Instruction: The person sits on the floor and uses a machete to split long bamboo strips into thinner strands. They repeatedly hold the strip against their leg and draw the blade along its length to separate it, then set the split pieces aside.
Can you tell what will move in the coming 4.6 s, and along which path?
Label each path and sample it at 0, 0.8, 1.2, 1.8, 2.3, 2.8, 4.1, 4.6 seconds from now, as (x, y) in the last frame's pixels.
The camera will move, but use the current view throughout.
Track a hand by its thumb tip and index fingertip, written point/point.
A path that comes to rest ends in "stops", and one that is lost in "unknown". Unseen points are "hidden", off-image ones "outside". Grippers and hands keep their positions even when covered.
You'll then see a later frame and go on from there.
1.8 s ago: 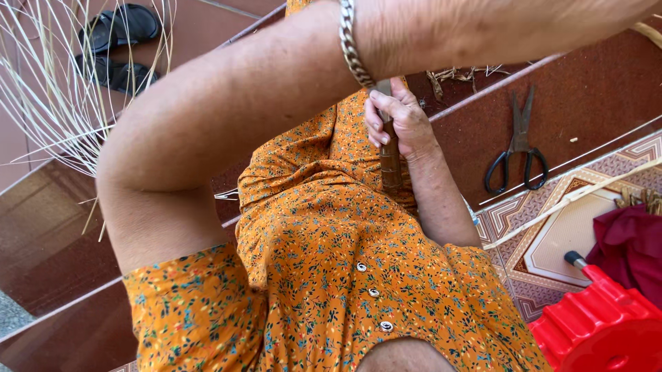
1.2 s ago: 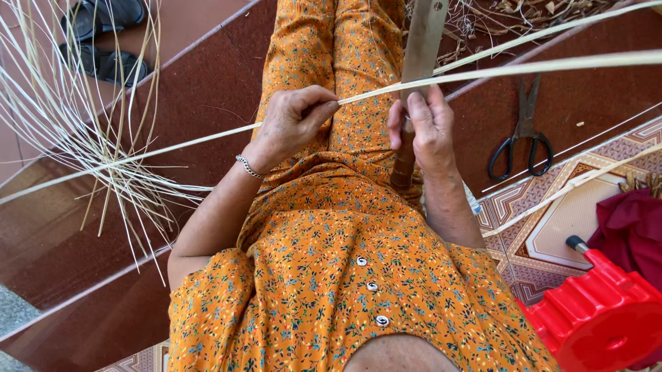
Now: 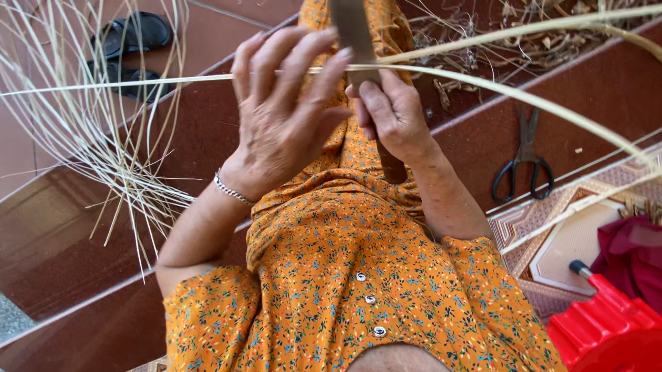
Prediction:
machete with wooden handle: (366, 83) (307, 157) (317, 301) (389, 255) (432, 84) (344, 101) (410, 31) (340, 33)
long bamboo strip: (357, 68) (311, 172) (240, 309) (342, 225) (285, 128) (325, 115) (290, 54) (329, 35)
left hand: (347, 112)/(338, 58) (276, 166)/(275, 147) (221, 288)/(214, 251) (220, 162)/(211, 158) (279, 124)/(258, 126) (322, 114)/(299, 96) (280, 53)/(271, 66) (325, 35)/(296, 31)
right hand: (368, 88)/(358, 91) (340, 197)/(324, 166) (329, 327)/(287, 312) (433, 226)/(402, 208) (433, 83)/(427, 74) (351, 123)/(344, 108) (405, 7)/(398, 7) (333, 34)/(328, 44)

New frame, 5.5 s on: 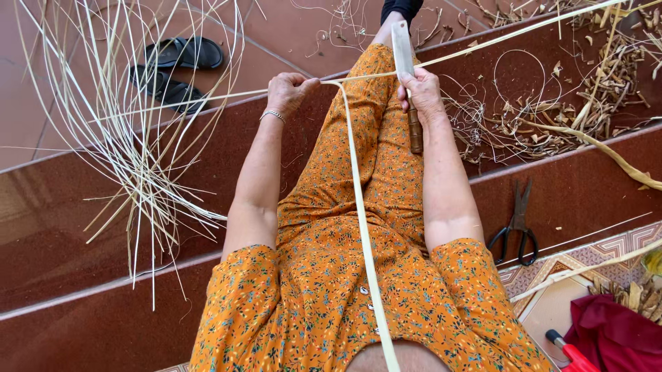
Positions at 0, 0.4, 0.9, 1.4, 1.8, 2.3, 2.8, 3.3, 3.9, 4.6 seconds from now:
machete with wooden handle: (408, 83) (398, 88) (414, 117) (336, 304) (341, 304) (443, 130) (337, 144) (398, 103) (410, 103) (340, 131)
long bamboo strip: (341, 82) (355, 64) (392, 111) (323, 266) (302, 278) (301, 163) (331, 155) (333, 124) (310, 120) (327, 124)
left hand: (319, 82)/(311, 84) (316, 71)/(311, 83) (378, 111)/(365, 124) (320, 277)/(309, 241) (256, 233)/(253, 206) (280, 161)/(270, 162) (319, 153)/(306, 151) (271, 127)/(268, 133) (299, 119)/(287, 131) (315, 129)/(308, 147)
right hand: (400, 72)/(398, 76) (396, 77)/(387, 72) (410, 121)/(398, 108) (373, 296)/(345, 265) (378, 299)/(350, 270) (437, 139)/(427, 122) (343, 163)/(332, 149) (396, 114)/(391, 125) (403, 82)/(394, 79) (335, 133)/(324, 128)

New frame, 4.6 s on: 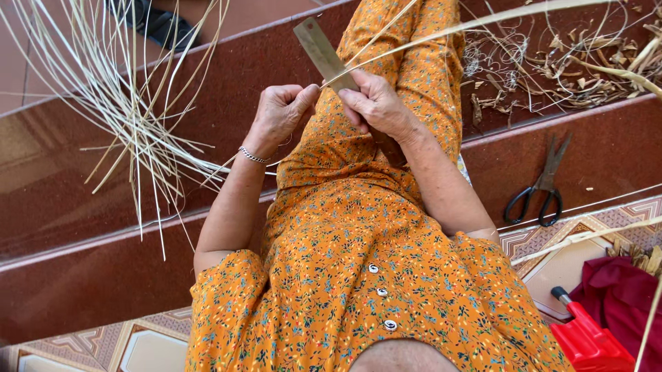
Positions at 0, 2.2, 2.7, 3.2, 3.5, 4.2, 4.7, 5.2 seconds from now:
machete with wooden handle: (346, 91) (260, 179) (355, 143) (417, 120) (470, 113) (470, 102) (483, 89) (423, 127)
long bamboo strip: (331, 82) hidden (82, 97) (204, 28) outside outside (397, 52) (396, 128)
left hand: (317, 89)/(310, 109) (124, 109)/(129, 119) (78, 123)/(78, 125) (61, 119)/(47, 104) (333, 5)/outside outside (346, 63)/(346, 57) (369, 148)/(372, 133)
right hand: (340, 94)/(327, 87) (264, 186)/(262, 178) (347, 150)/(330, 143) (409, 122)/(391, 107) (480, 94)/(457, 77) (504, 78)/(453, 74) (505, 83)/(474, 51) (424, 139)/(419, 109)

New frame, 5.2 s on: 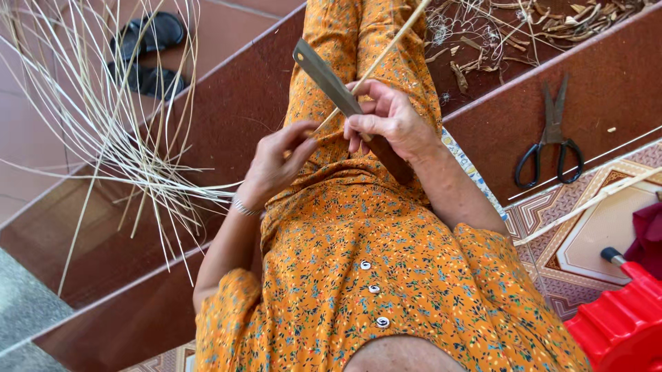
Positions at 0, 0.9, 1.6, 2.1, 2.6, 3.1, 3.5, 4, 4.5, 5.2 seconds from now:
machete with wooden handle: (352, 110) (416, 110) (415, 118) (476, 109) (499, 106) (479, 110) (496, 97) (413, 122) (412, 128) (490, 113)
long bamboo strip: (329, 118) (338, 136) (356, 132) (363, 126) (348, 106) (336, 120) (259, 126) (362, 98) (388, 119) (381, 119)
left hand: (312, 144)/(311, 129) (284, 163)/(286, 157) (321, 151)/(321, 147) (294, 150)/(298, 148) (302, 135)/(305, 130) (280, 142)/(282, 138) (244, 143)/(244, 139) (345, 110)/(343, 106) (372, 128)/(371, 123) (300, 143)/(302, 137)
right hand: (353, 121)/(344, 94) (414, 113)/(413, 103) (417, 123)/(413, 107) (474, 105)/(468, 76) (507, 92)/(509, 65) (491, 86)/(475, 52) (533, 59)/(522, 37) (417, 127)/(412, 91) (415, 128)/(408, 117) (496, 107)/(488, 98)

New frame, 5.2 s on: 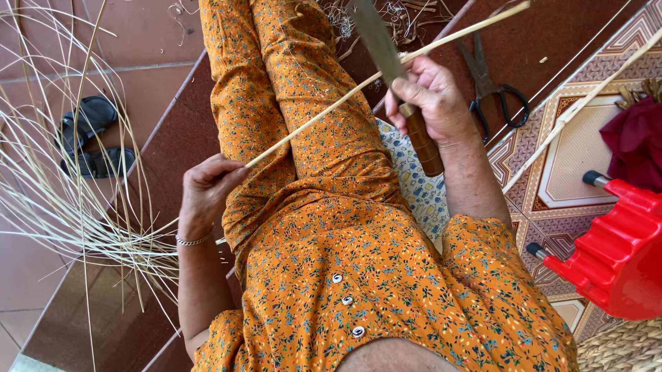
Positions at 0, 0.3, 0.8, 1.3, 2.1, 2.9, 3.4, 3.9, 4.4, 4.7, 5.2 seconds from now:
machete with wooden handle: (399, 85) (443, 67) (398, 101) (430, 48) (297, 142) (338, 104) (378, 70) (438, 35) (305, 129) (363, 66) (332, 110)
long bamboo strip: (305, 126) (287, 133) (272, 101) (270, 136) (292, 117) (287, 140) (283, 135) (274, 130) (281, 115) (258, 154) (243, 147)
left hand: (243, 175)/(243, 169) (225, 185)/(225, 179) (261, 116)/(260, 116) (239, 155)/(253, 166) (275, 138)/(271, 138) (251, 177)/(255, 176) (207, 208)/(211, 204) (188, 208)/(191, 205) (272, 123)/(271, 119) (224, 180)/(239, 188) (236, 168)/(234, 166)
right hand: (401, 78)/(393, 71) (436, 52)/(425, 48) (402, 94)/(384, 60) (437, 12)/(426, 4) (292, 139)/(285, 130) (336, 100)/(332, 98) (375, 65)/(359, 58) (441, 4)/outside (301, 120)/(290, 108) (354, 42)/(349, 33) (321, 87)/(304, 77)

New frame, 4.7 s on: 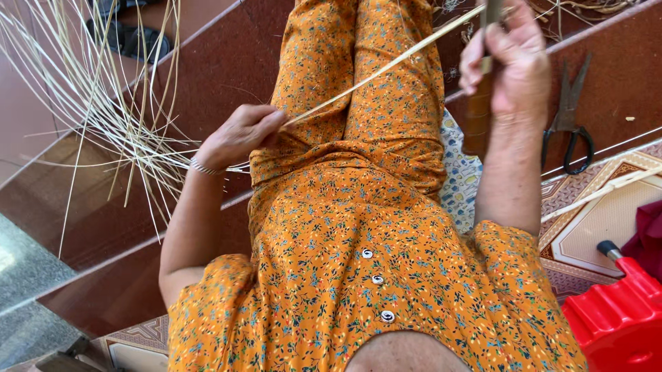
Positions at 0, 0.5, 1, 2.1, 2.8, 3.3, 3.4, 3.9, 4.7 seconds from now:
machete with wooden handle: (486, 57) (430, 90) (363, 106) (489, 57) (429, 76) (442, 63) (441, 63) (439, 73) (403, 109)
long bamboo strip: (331, 101) (319, 87) (336, 102) (353, 92) (339, 107) (323, 102) (323, 103) (332, 107) (339, 92)
left hand: (284, 113)/(293, 128) (300, 106)/(298, 103) (322, 115)/(322, 113) (270, 137)/(278, 141) (284, 98)/(265, 61) (290, 131)/(288, 117) (294, 130)/(293, 111) (303, 104)/(304, 104) (327, 101)/(326, 102)
right hand: (494, 26)/(491, 13) (435, 60)/(417, 40) (361, 105)/(353, 94) (497, 33)/(492, 20) (426, 60)/(410, 45) (442, 38)/(430, 30) (441, 38)/(430, 29) (436, 52)/(422, 37) (405, 105)/(391, 78)

